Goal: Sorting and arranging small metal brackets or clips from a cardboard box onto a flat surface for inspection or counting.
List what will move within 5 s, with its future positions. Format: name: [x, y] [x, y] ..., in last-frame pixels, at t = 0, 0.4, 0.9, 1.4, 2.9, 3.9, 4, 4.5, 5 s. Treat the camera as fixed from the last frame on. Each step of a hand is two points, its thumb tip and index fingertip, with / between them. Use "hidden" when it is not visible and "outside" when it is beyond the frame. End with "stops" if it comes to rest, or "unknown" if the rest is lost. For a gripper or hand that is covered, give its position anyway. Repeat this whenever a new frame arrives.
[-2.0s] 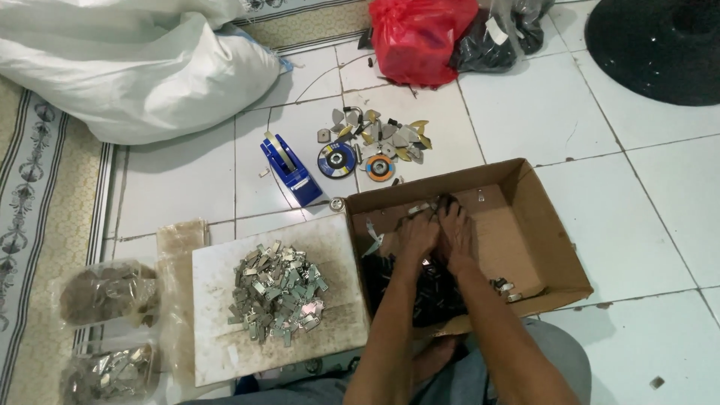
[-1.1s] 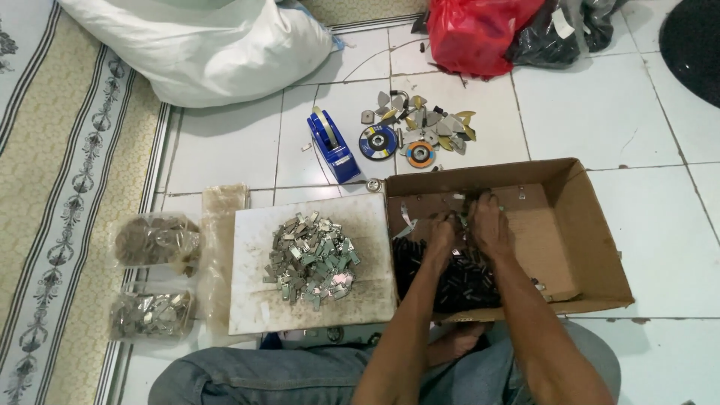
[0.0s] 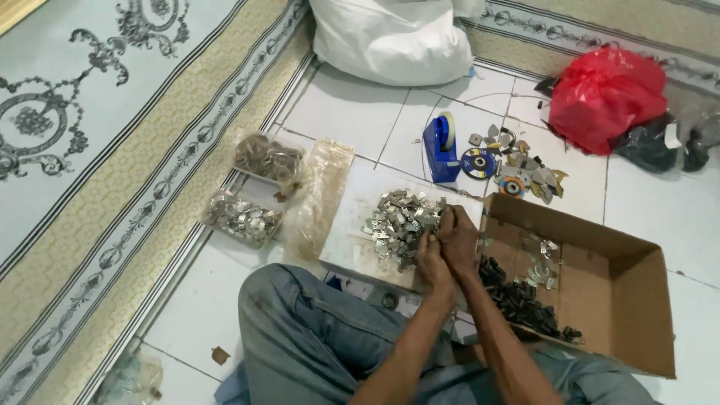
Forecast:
left hand: [443, 236]/[443, 224] [410, 219]/[421, 217] [407, 214]/[412, 206] [550, 254]/[556, 247] [547, 281]/[548, 275] [543, 280]/[546, 272] [544, 283]/[549, 270] [539, 293]/[549, 268] [539, 292]/[548, 267]
right hand: [450, 208]/[444, 216] [429, 212]/[429, 210] [481, 214]/[475, 205] [574, 271]/[577, 256] [590, 260]/[589, 257] [588, 256]/[597, 266] [593, 255]/[589, 258] [591, 260]/[590, 256] [584, 278]/[576, 268]

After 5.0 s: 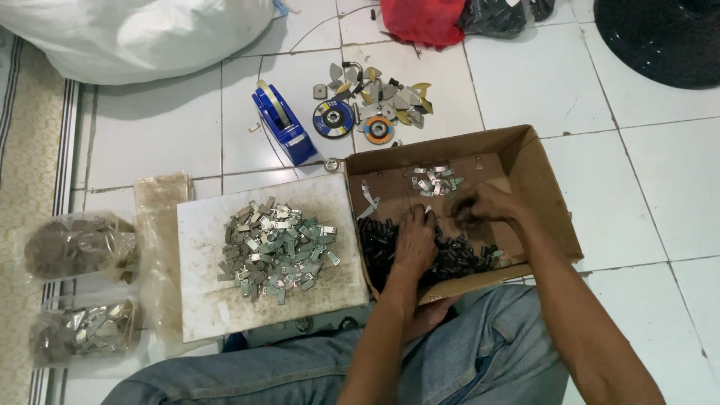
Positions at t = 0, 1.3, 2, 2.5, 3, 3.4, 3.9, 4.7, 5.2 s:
handful of silver metal clips: [435, 180] [425, 179] [421, 178] [429, 180] [428, 181] [428, 187] [431, 191] [291, 245] hidden
left hand: [432, 240]/[430, 212] [434, 239]/[430, 211] [427, 232]/[418, 217] [426, 220]/[418, 206] [426, 223]/[421, 206] [423, 226]/[420, 205] [426, 218]/[417, 195] [280, 250]/[277, 238] [333, 238]/[333, 227]
right hand: [460, 211]/[453, 200] [451, 176]/[455, 165] [437, 181]/[443, 167] [422, 186]/[432, 168] [424, 190]/[424, 178] [437, 185]/[437, 172] [444, 181]/[444, 173] [293, 247]/[284, 231] [431, 199]/[431, 191]

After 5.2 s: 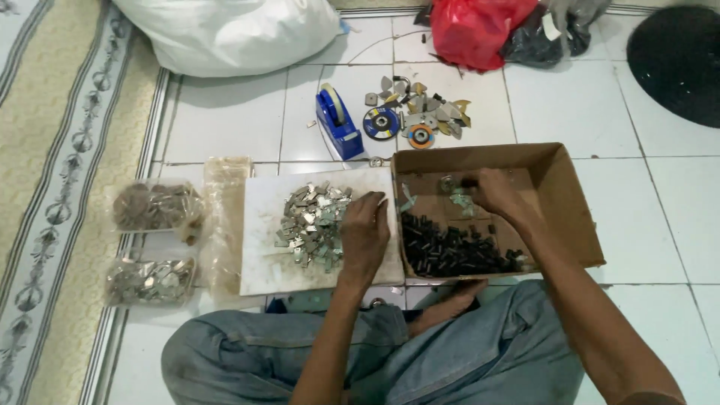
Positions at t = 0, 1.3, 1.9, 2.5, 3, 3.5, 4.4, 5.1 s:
handful of silver metal clips: [461, 198] [465, 193] [463, 197] [461, 191] [340, 203] hidden hidden hidden
left hand: [384, 206]/[385, 196] [463, 213]/[461, 183] [461, 215]/[463, 184] [452, 187]/[455, 183] [333, 218]/[335, 212] [425, 200]/[426, 194] [476, 210]/[484, 200] [462, 192]/[465, 192]
right hand: [467, 191]/[468, 184] [468, 194]/[463, 183] [471, 204]/[469, 196] [463, 190]/[460, 182] [354, 217]/[349, 201] [503, 185]/[494, 189] [510, 191]/[505, 178] [523, 178]/[524, 175]

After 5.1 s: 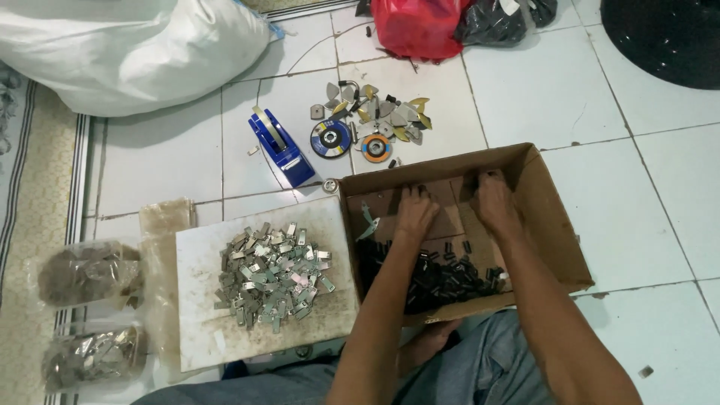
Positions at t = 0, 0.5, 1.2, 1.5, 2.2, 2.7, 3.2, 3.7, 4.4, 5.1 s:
pile of silver metal clips: [273, 275] [273, 275] [273, 275] [261, 278] [263, 262] [270, 261] [266, 260] [262, 257] [264, 255] [275, 260]
left hand: [420, 208]/[423, 207] [423, 210]/[424, 213] [248, 271]/[241, 256] [220, 315]/[189, 298] [240, 304]/[210, 287] [246, 305]/[216, 283] [248, 304]/[213, 280] [247, 305]/[216, 277] [249, 308]/[218, 278] [118, 333]/[114, 326]
right hand: [481, 188]/[483, 183] [471, 193]/[470, 182] [355, 248]/[353, 238] [272, 287]/[267, 278] [264, 296]/[258, 272] [266, 294]/[272, 265] [260, 312]/[266, 263] [265, 294]/[265, 258] [265, 298]/[267, 260] [251, 333]/[243, 320]

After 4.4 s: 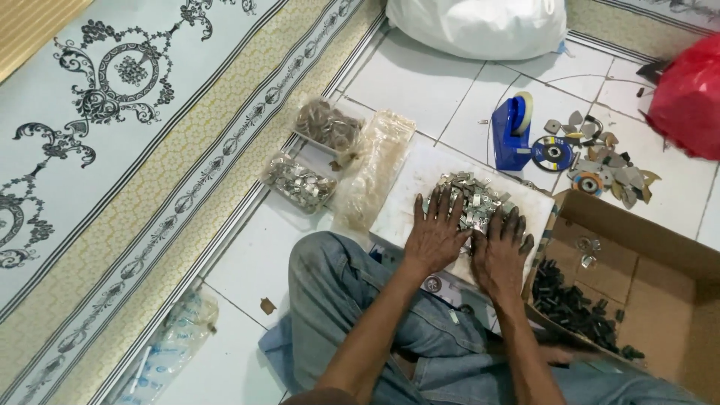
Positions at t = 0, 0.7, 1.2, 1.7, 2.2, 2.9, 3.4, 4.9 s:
clear plastic bag: hidden hidden hidden hidden [417, 154] [466, 229] [448, 241] [459, 218]
left hand: [472, 232]/[461, 195] [379, 181]/[379, 175] [356, 190]/[352, 182] [368, 177]/[364, 178] [412, 185]/[405, 181] [445, 236]/[444, 222] [414, 239]/[413, 235] [413, 229]/[389, 214]
right hand: [473, 234]/[500, 209] [462, 250]/[468, 236] [400, 231]/[401, 223] [396, 228]/[398, 217] [417, 211]/[420, 202] [505, 264]/[506, 251] [508, 257]/[508, 255] [517, 251]/[525, 249]

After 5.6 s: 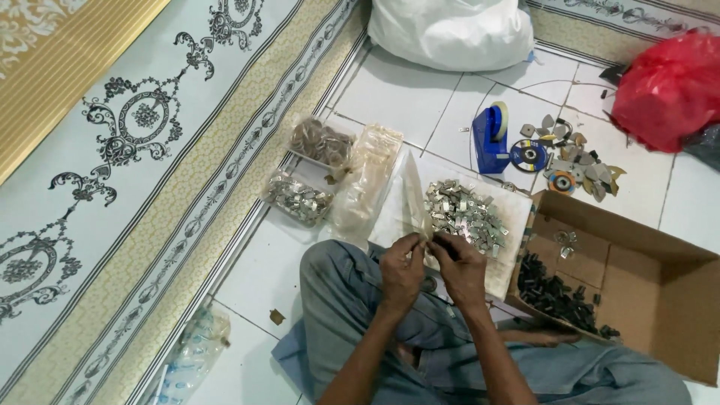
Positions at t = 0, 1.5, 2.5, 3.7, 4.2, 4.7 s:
clear plastic bag: [415, 200] [409, 233] [438, 225] [462, 228] [461, 226] [455, 227]
left hand: [420, 240]/[423, 232] [408, 231]/[409, 225] [443, 217]/[440, 215] [462, 211]/[464, 208] [455, 210]/[457, 208] [446, 213]/[448, 211]
right hand: [431, 244]/[436, 233] [434, 237]/[440, 225] [466, 245]/[468, 226] [473, 231]/[469, 218] [482, 218]/[484, 213] [450, 212]/[459, 192]

